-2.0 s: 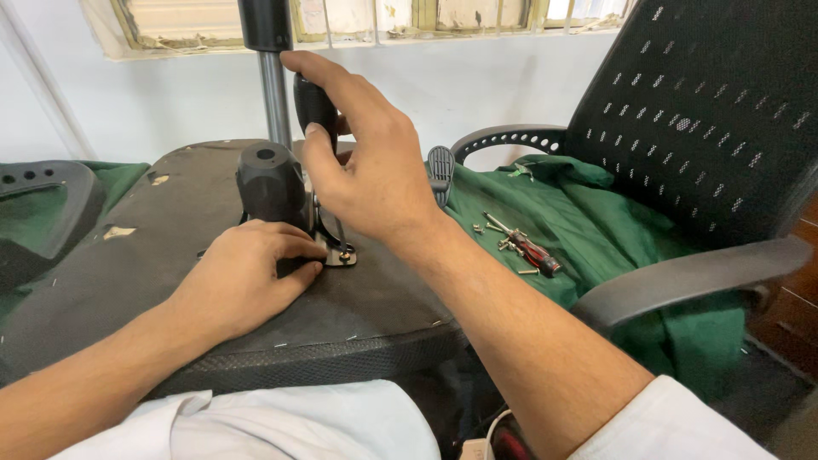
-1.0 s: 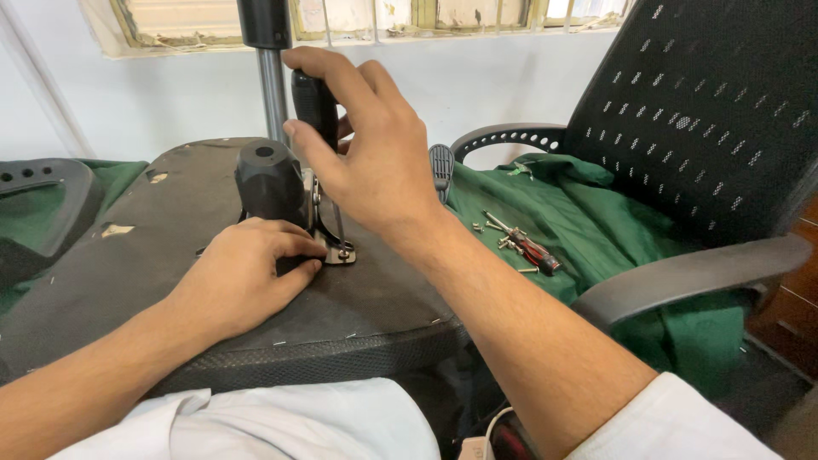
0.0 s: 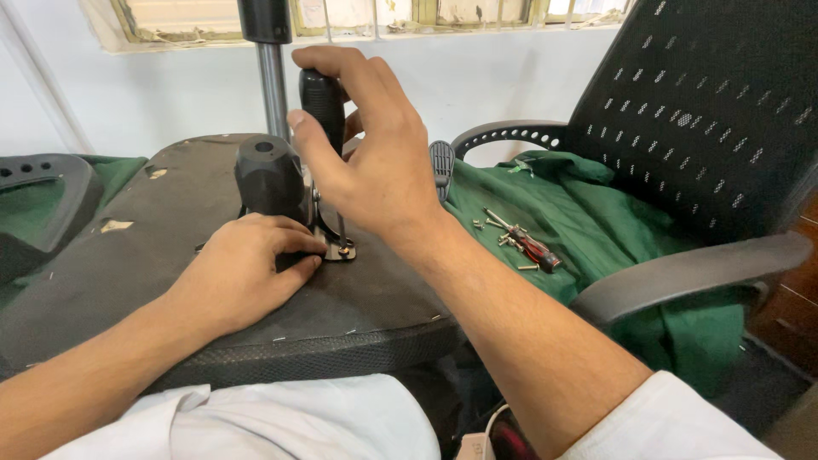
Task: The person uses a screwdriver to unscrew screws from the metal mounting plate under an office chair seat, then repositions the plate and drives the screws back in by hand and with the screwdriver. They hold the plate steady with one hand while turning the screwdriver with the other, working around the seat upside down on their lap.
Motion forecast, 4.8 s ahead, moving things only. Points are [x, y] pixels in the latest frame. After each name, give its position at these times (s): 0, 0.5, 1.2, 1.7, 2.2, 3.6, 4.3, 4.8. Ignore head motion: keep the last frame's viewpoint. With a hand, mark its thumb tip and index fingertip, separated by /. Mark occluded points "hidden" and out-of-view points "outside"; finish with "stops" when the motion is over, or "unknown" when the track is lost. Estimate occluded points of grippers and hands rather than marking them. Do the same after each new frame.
black-handled screwdriver: [326, 121] [327, 122] [325, 121] [328, 106] [338, 110] [343, 106] [336, 111] [320, 123]
right hand: [302, 118]/[301, 50] [300, 119]/[311, 53] [298, 124]/[308, 55] [317, 115]/[312, 35] [329, 121]/[332, 54] [337, 117]/[339, 60] [330, 122]/[323, 54] [297, 130]/[298, 59]

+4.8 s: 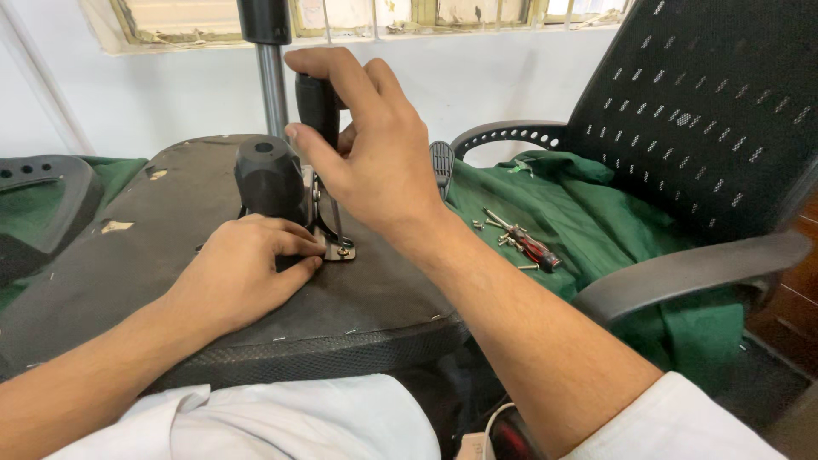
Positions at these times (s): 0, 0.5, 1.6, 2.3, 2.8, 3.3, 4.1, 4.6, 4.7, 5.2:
black-handled screwdriver: [321, 123] [325, 117] [330, 123] [327, 124] [338, 120] [354, 121] [346, 125] [342, 122] [338, 124] [347, 119]
right hand: [298, 130]/[298, 59] [310, 121]/[305, 50] [305, 127]/[308, 40] [302, 129]/[306, 42] [324, 131]/[329, 43] [347, 131]/[347, 40] [341, 138]/[340, 47] [330, 139]/[338, 49] [322, 137]/[329, 46] [340, 135]/[345, 47]

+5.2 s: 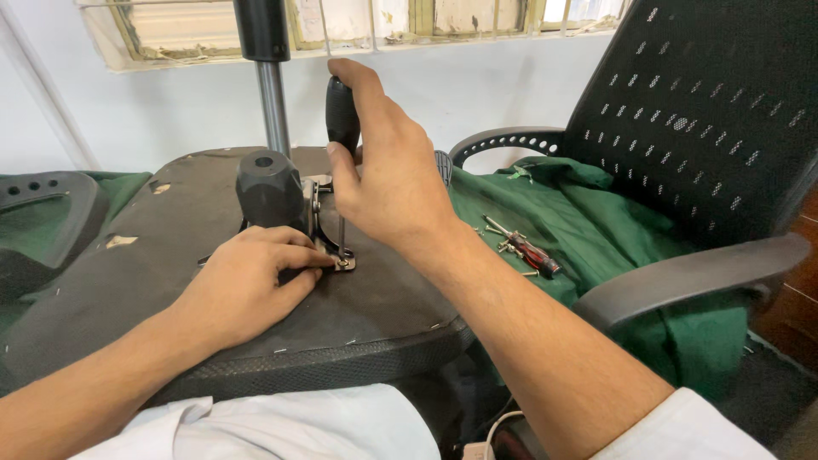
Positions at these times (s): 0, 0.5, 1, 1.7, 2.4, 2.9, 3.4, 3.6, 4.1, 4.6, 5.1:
black-handled screwdriver: [344, 133] [339, 137] [339, 133] [345, 139] [342, 139] [333, 136] [348, 136] [347, 139] [336, 134] [326, 136] [334, 137]
right hand: [337, 148]/[340, 63] [325, 146]/[331, 70] [325, 142]/[335, 71] [342, 148]/[345, 63] [324, 143]/[334, 62] [316, 146]/[312, 65] [329, 141]/[342, 69] [333, 141]/[351, 76] [327, 147]/[332, 72] [313, 146]/[322, 77] [320, 146]/[344, 78]

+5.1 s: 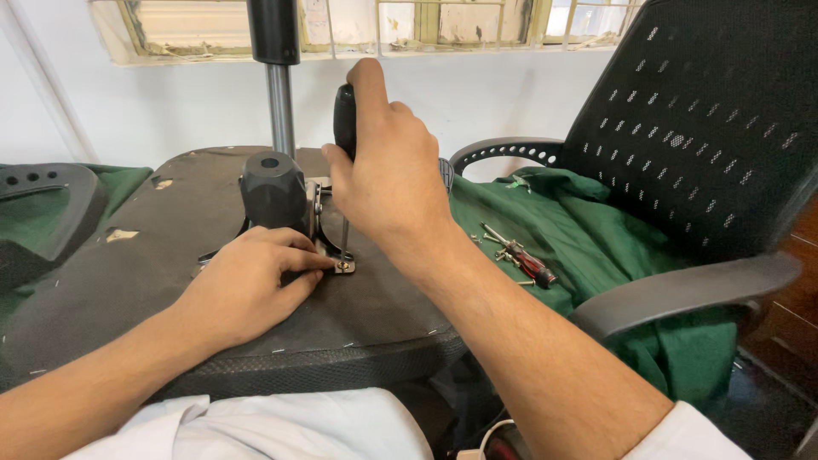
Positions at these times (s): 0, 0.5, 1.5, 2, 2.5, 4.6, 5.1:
black-handled screwdriver: [345, 141] [342, 142] [353, 142] [360, 127] [339, 171] hidden hidden
black office chair seat: [220, 231] [220, 231] [220, 231] [220, 231] [257, 282] [211, 202] [220, 237]
metal mounting plate with gas lift column: [293, 218] [295, 220] [292, 218] [296, 238] [288, 235] hidden hidden
left hand: [317, 280]/[333, 263] [314, 281]/[335, 262] [315, 279]/[333, 260] [258, 226]/[268, 219] [121, 248]/[94, 268] [97, 223]/[141, 222] [59, 307]/[129, 319]
right hand: [331, 149]/[357, 83] [325, 151]/[334, 67] [336, 149]/[351, 80] [372, 39]/[392, 31] [283, 119]/[299, 133] unknown

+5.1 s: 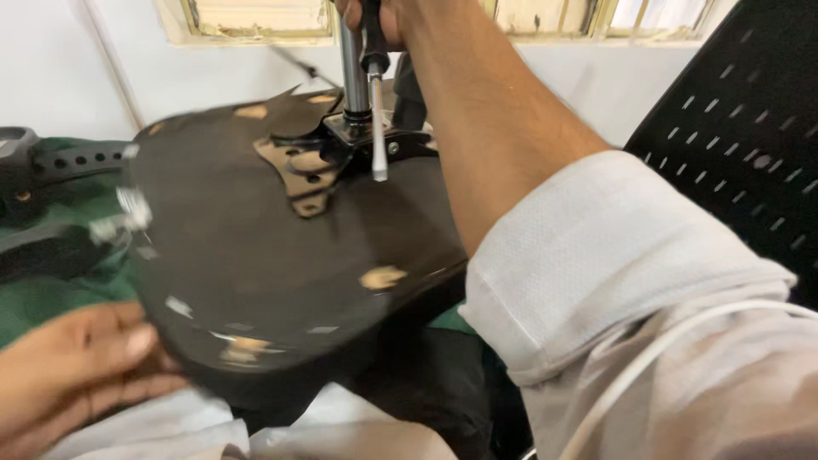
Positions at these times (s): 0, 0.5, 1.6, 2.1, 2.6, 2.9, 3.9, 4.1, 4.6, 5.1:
black-handled screwdriver: hidden [379, 82] [386, 149] [454, 235] [465, 277] [466, 280] [341, 205] [263, 185] [240, 201] [240, 190]
black office chair seat: [294, 230] [289, 255] [312, 294] [363, 347] stops
metal mounting plate with gas lift column: hidden [343, 183] [350, 222] [335, 231] [348, 236] [352, 237] [386, 270] stops
left hand: [135, 282]/[191, 296] [107, 298]/[147, 330] [139, 317]/[128, 327] [240, 243]/[245, 233] [249, 241]/[250, 237] [252, 238]/[256, 236] [352, 229]/[339, 253] [271, 222]/[256, 241] [235, 231]/[229, 222] [241, 221]/[233, 226]

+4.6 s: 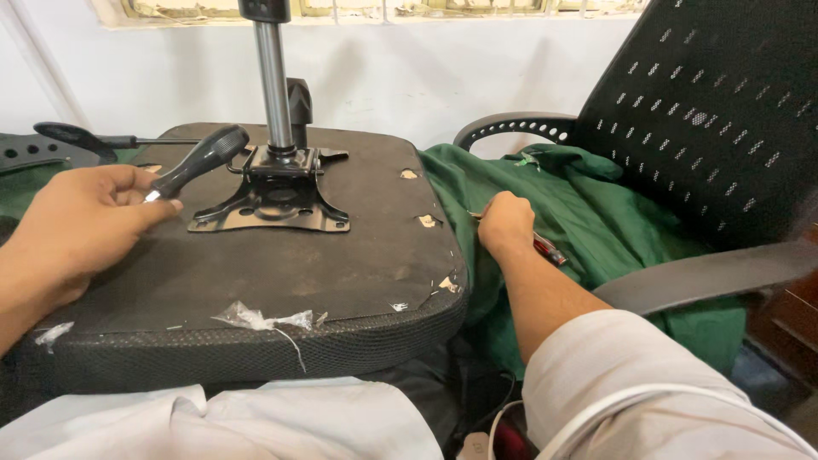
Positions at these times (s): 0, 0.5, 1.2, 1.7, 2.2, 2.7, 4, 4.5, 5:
black-handled screwdriver: [173, 181] [171, 170] [175, 175] [174, 176] [183, 147] [235, 109] [139, 81] [129, 63] [140, 62]
metal mounting plate with gas lift column: [277, 195] [277, 195] [277, 195] [277, 195] [277, 195] [262, 201] [239, 208] stops
brass screw: hidden [245, 166] hidden hidden hidden [199, 214] stops
left hand: [171, 212]/[165, 204] [176, 201]/[168, 207] [179, 205]/[178, 212] [171, 203]/[177, 198] [184, 174]/[175, 152] [195, 225]/[187, 212] [208, 226]/[203, 219] [204, 229]/[198, 219] [205, 229]/[204, 222]
right hand: [489, 217]/[487, 214] [268, 163]/[271, 158] [208, 215]/[193, 211] [211, 218]/[182, 208] [190, 129]/[198, 139] [231, 86]/[295, 9] [104, 87]/outside [102, 73]/outside [93, 65]/outside

